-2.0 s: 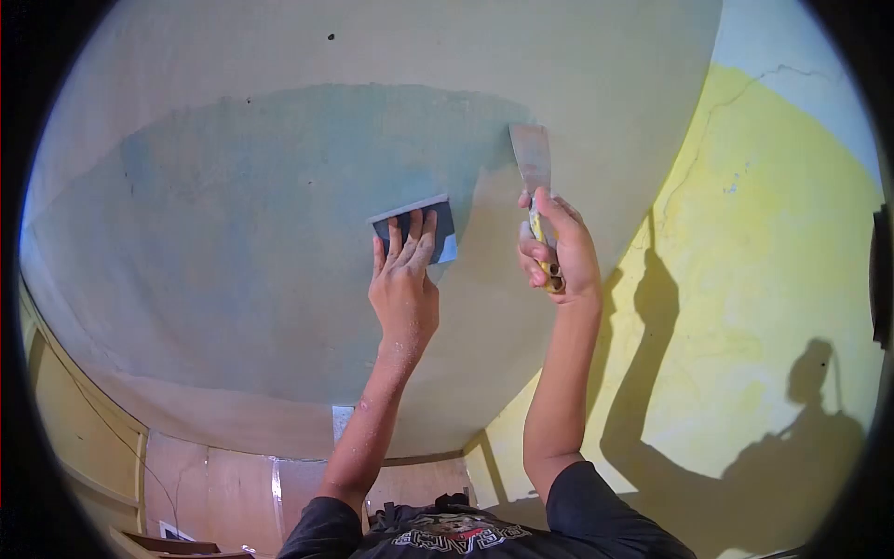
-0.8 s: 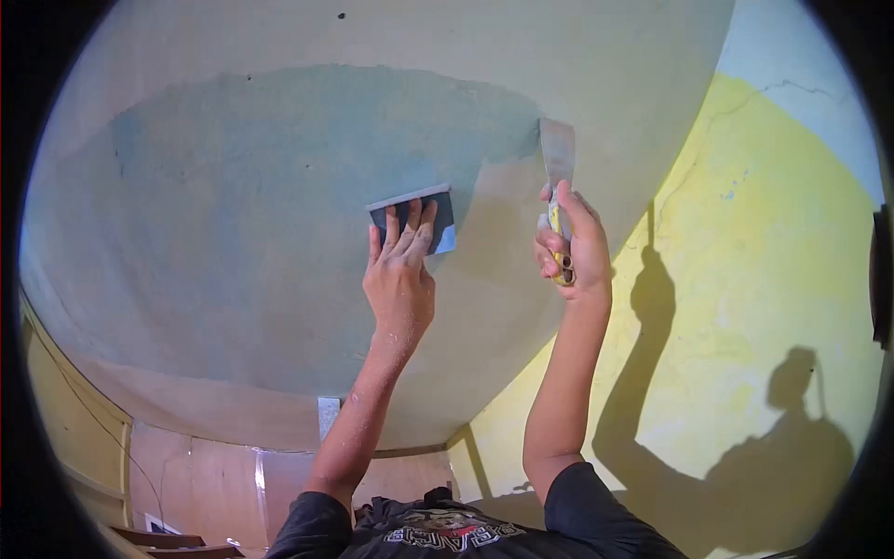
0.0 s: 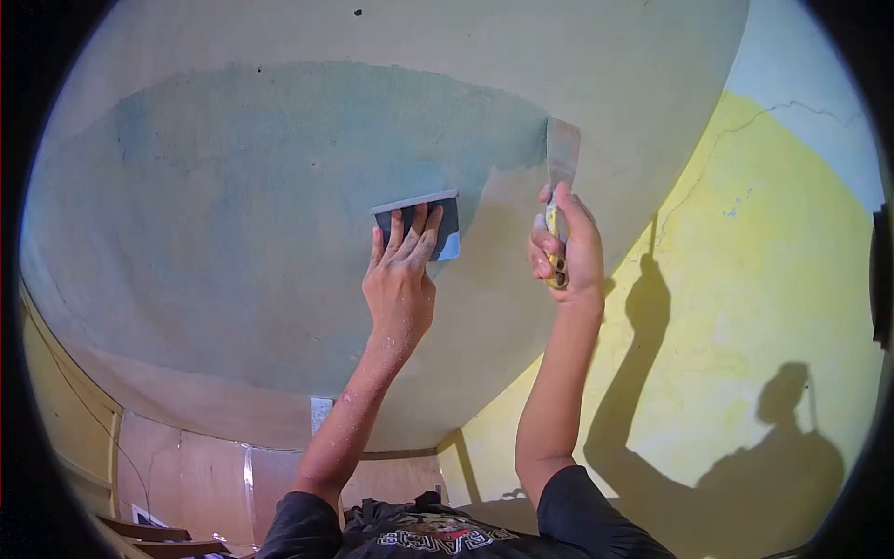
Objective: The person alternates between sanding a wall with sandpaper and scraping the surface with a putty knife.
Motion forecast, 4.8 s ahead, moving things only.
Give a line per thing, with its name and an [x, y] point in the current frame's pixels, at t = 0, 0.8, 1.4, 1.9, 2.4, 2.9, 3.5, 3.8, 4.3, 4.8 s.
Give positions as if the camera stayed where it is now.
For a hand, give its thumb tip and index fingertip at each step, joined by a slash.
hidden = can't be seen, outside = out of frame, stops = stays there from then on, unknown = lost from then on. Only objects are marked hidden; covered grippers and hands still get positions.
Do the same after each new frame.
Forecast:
dark folded sandpaper sheet: [419, 226] [417, 227] [419, 231] [419, 228] [420, 227] [420, 227] [451, 190] [540, 158] [536, 162] [512, 199]
putty knife with yellow handle: [557, 200] [555, 205] [550, 202] [554, 193] [545, 194] [538, 190] [580, 223] [582, 340] [590, 358] [581, 359]
left hand: [405, 258]/[436, 209] [405, 260]/[435, 210] [408, 266]/[431, 214] [410, 265]/[434, 212] [410, 265]/[435, 210] [409, 265]/[435, 211] [437, 239]/[471, 179] [532, 191]/[562, 152] [533, 198]/[554, 160] [492, 231]/[537, 191]
right hand: [570, 184]/[544, 202] [564, 185]/[543, 204] [565, 181]/[540, 201] [569, 175]/[543, 194] [559, 176]/[534, 192] [549, 167]/[526, 187] [595, 204]/[563, 219] [596, 330]/[574, 336] [601, 351]/[580, 356] [589, 351]/[571, 355]

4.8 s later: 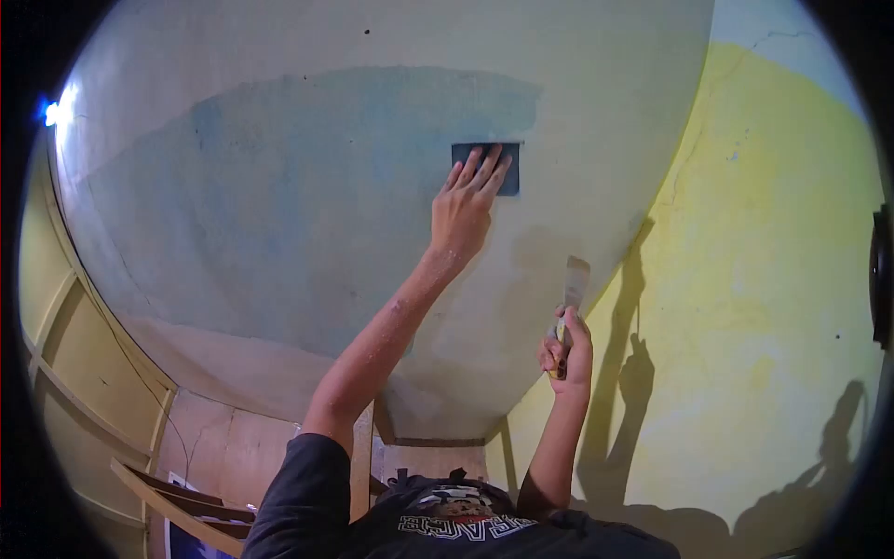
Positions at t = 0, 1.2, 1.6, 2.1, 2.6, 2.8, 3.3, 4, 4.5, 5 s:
dark folded sandpaper sheet: [486, 166] [309, 257] [358, 248] [374, 249] stops
putty knife with yellow handle: [568, 316] [574, 314] [549, 304] [545, 214] [533, 205] [532, 202] [528, 202] [520, 201] [523, 199] [524, 184]
left hand: [474, 195]/[506, 157] [327, 297]/[315, 265] [367, 279]/[362, 246] [378, 275]/[380, 237] [378, 277]/[381, 238] stops
right hand: [574, 307]/[559, 313] [576, 309]/[562, 314] [551, 308]/[533, 313] [549, 209]/[528, 218] [537, 195]/[513, 206] [536, 192]/[513, 203] [540, 187]/[513, 195] [532, 182]/[506, 190] [537, 177]/[512, 185] [532, 168]/[507, 177]

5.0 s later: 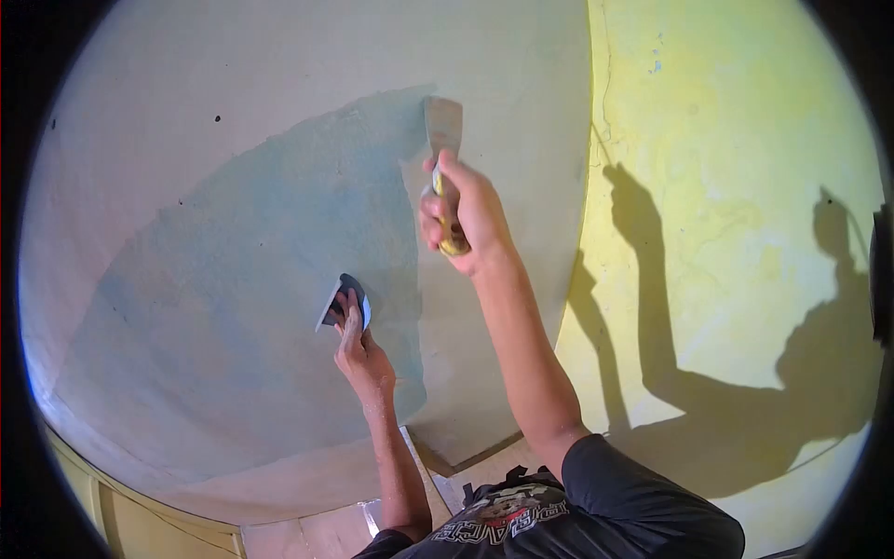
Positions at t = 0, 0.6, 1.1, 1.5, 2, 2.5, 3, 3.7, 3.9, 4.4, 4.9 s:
dark folded sandpaper sheet: [346, 302] [348, 302] [348, 302] [348, 302] [347, 303] [347, 302] [346, 301] [347, 300] [347, 299] [364, 248] [377, 206]
putty knife with yellow handle: [444, 172] [436, 190] [446, 185] [450, 182] [452, 178] [459, 182] [467, 183] [463, 178] [461, 181] [461, 174] [464, 169]
right hand: [443, 153]/[427, 174] [435, 166]/[419, 184] [443, 161]/[429, 180] [449, 157]/[434, 176] [443, 154]/[435, 175] [452, 159]/[443, 180] [457, 157]/[450, 179] [454, 152]/[447, 174] [454, 158]/[446, 183] [452, 153]/[447, 175] [458, 150]/[453, 171]

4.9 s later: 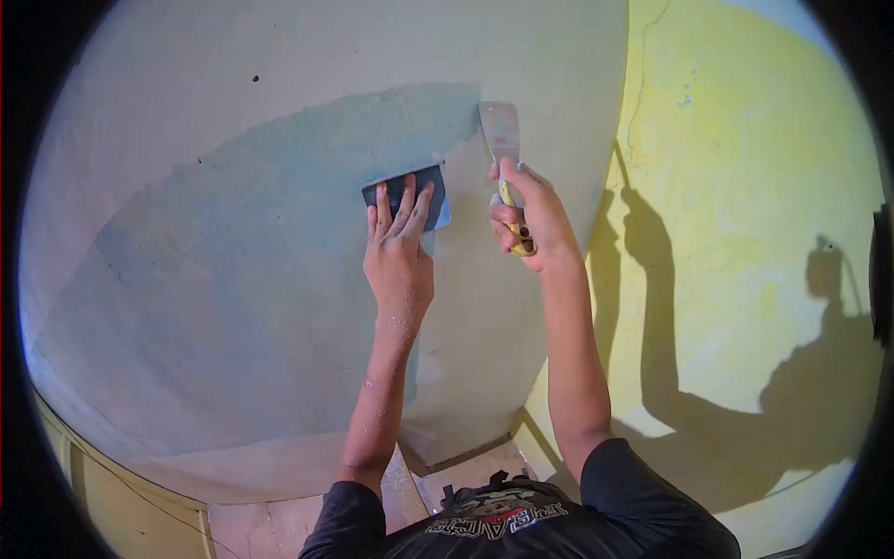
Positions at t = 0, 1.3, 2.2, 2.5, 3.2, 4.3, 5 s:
dark folded sandpaper sheet: [408, 198] [406, 199] [408, 198] [409, 194] [451, 131] [360, 271] [363, 275]
putty knife with yellow handle: [508, 177] [508, 155] [505, 154] [528, 259] [542, 291] [570, 285] [450, 251]
left hand: [400, 235]/[426, 184] [400, 236]/[421, 184] [400, 236]/[423, 182] [400, 240]/[426, 179] [443, 180]/[474, 120] [370, 303]/[370, 258] [370, 308]/[373, 263]
right hand: [507, 157]/[495, 176] [507, 136]/[498, 159] [504, 133]/[496, 155] [526, 245]/[515, 264] [543, 279]/[531, 294] [572, 281]/[560, 291] [449, 251]/[433, 261]

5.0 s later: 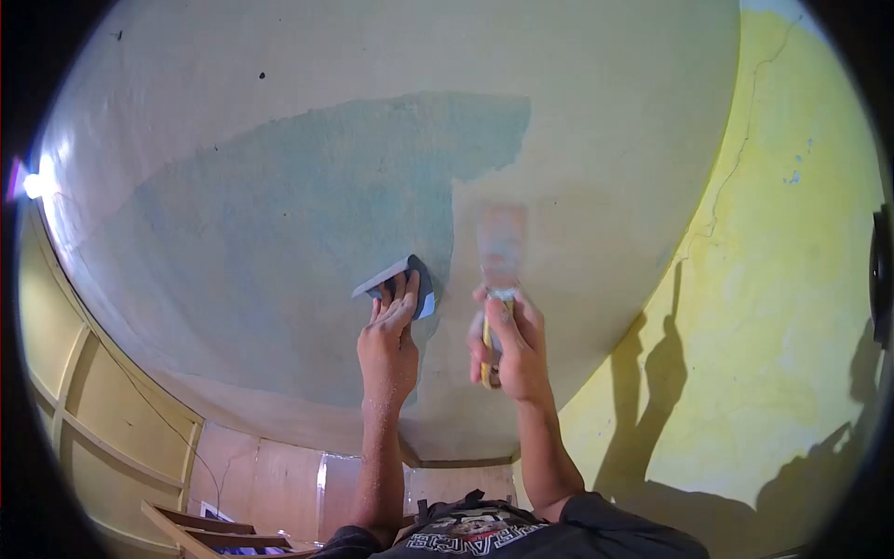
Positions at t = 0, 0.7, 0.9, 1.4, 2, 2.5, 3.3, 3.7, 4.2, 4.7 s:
putty knife with yellow handle: [497, 295] [464, 278] [466, 276] [469, 276] [478, 273] stops
right hand: [495, 297]/[476, 298] [457, 270]/[442, 276] [457, 272]/[444, 280] [460, 270]/[447, 281] [468, 266]/[456, 276] [465, 263]/[457, 275] [478, 264]/[469, 276] stops

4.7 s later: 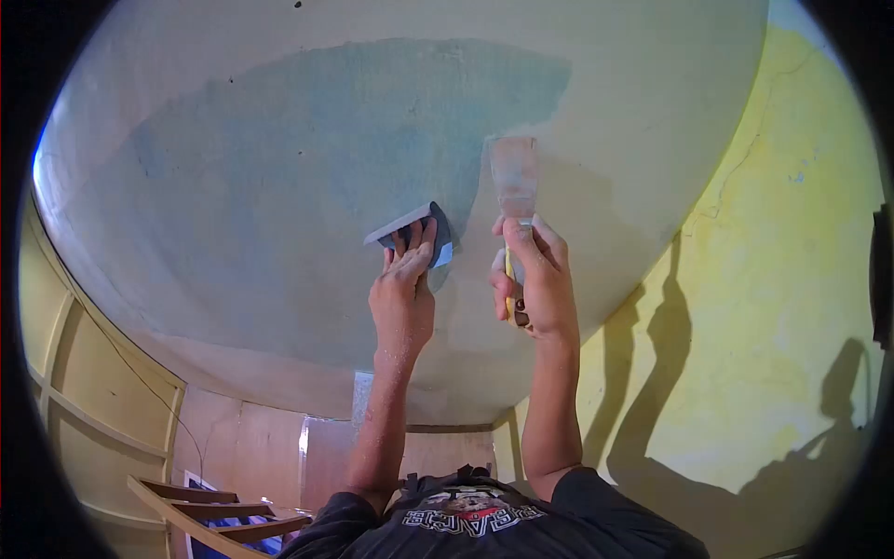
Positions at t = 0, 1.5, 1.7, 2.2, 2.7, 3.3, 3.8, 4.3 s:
dark folded sandpaper sheet: [415, 233] [416, 231] [416, 232] [416, 232] [416, 232] [550, 199] [456, 183] [479, 214]
putty knife with yellow handle: [517, 226] [527, 222] [525, 221] [525, 219] [534, 237] [609, 317] [614, 317] [604, 316]
left hand: [416, 262]/[431, 221] [418, 265]/[433, 224] [417, 262]/[433, 222] [420, 263]/[433, 221] [415, 267]/[433, 226] [516, 243]/[580, 189] [442, 233]/[480, 176] [454, 251]/[494, 207]
right hand: [512, 212]/[497, 230] [520, 209]/[503, 227] [519, 207]/[504, 225] [519, 207]/[503, 230] [527, 225]/[511, 244] [611, 311]/[589, 317] [615, 314]/[596, 320] [604, 312]/[586, 318]

